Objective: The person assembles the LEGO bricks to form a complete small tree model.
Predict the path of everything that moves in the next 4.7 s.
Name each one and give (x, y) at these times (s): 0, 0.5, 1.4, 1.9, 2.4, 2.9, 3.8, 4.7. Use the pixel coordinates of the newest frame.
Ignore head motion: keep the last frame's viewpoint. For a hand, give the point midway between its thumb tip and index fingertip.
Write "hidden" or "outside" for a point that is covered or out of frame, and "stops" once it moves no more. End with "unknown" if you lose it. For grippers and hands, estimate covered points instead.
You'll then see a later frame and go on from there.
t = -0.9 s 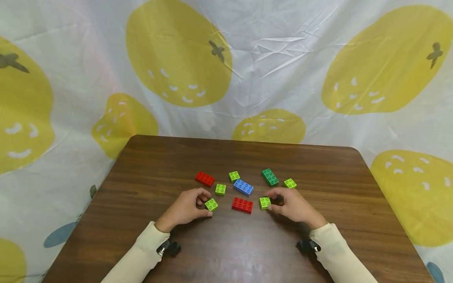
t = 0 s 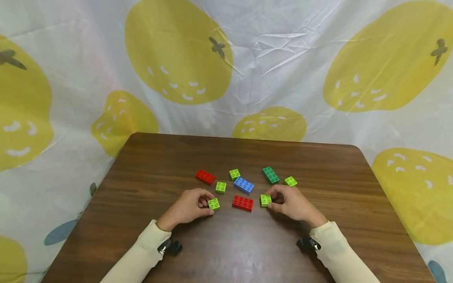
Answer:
lime green square brick: (214, 204) (221, 209) (234, 215) (235, 217) (236, 220) stops
lime green square brick: (265, 200) (260, 203) (244, 208) (241, 212) (238, 213) stops
left hand: (217, 202) (224, 207) (236, 213) stops
right hand: (267, 198) (262, 200) (247, 206) (243, 210) (241, 210) (237, 209) (238, 211) (246, 202)

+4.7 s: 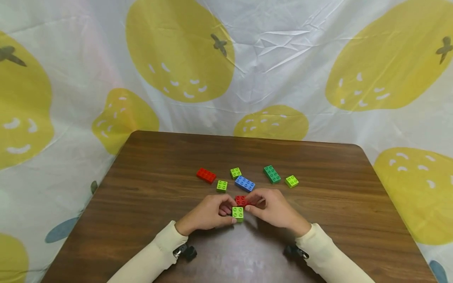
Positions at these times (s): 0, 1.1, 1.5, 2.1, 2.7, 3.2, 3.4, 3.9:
lime green square brick: (292, 182) (292, 182) (292, 182) (291, 181) (291, 181) (286, 176) (284, 175) (277, 177)
right hand: (247, 201) (281, 174) (287, 171) (288, 175) (288, 177) (285, 173) (282, 172) (275, 175)

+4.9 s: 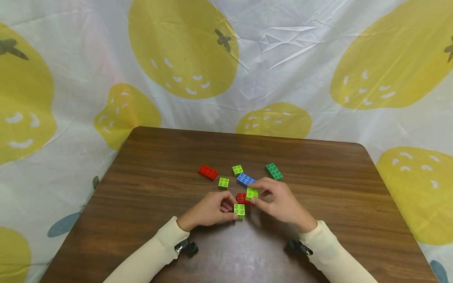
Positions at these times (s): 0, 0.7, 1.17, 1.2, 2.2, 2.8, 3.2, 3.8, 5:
lime green square brick: (252, 194) (242, 208) stops
right hand: (251, 191) (242, 203) (241, 206) (242, 205) (240, 206) (241, 206) (243, 205) (250, 191) (247, 196)

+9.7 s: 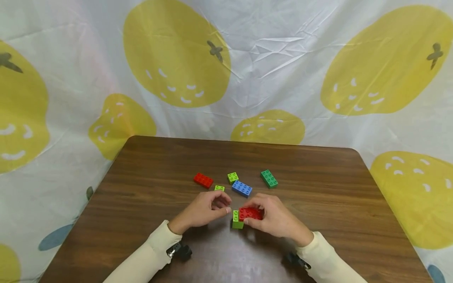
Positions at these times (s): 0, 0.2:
left hand: (233, 203) (227, 193)

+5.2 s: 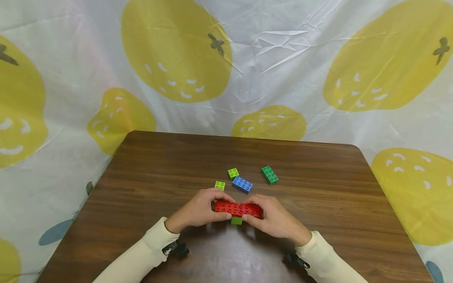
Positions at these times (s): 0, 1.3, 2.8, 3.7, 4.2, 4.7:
right hand: (243, 209) (243, 209) (248, 182) stops

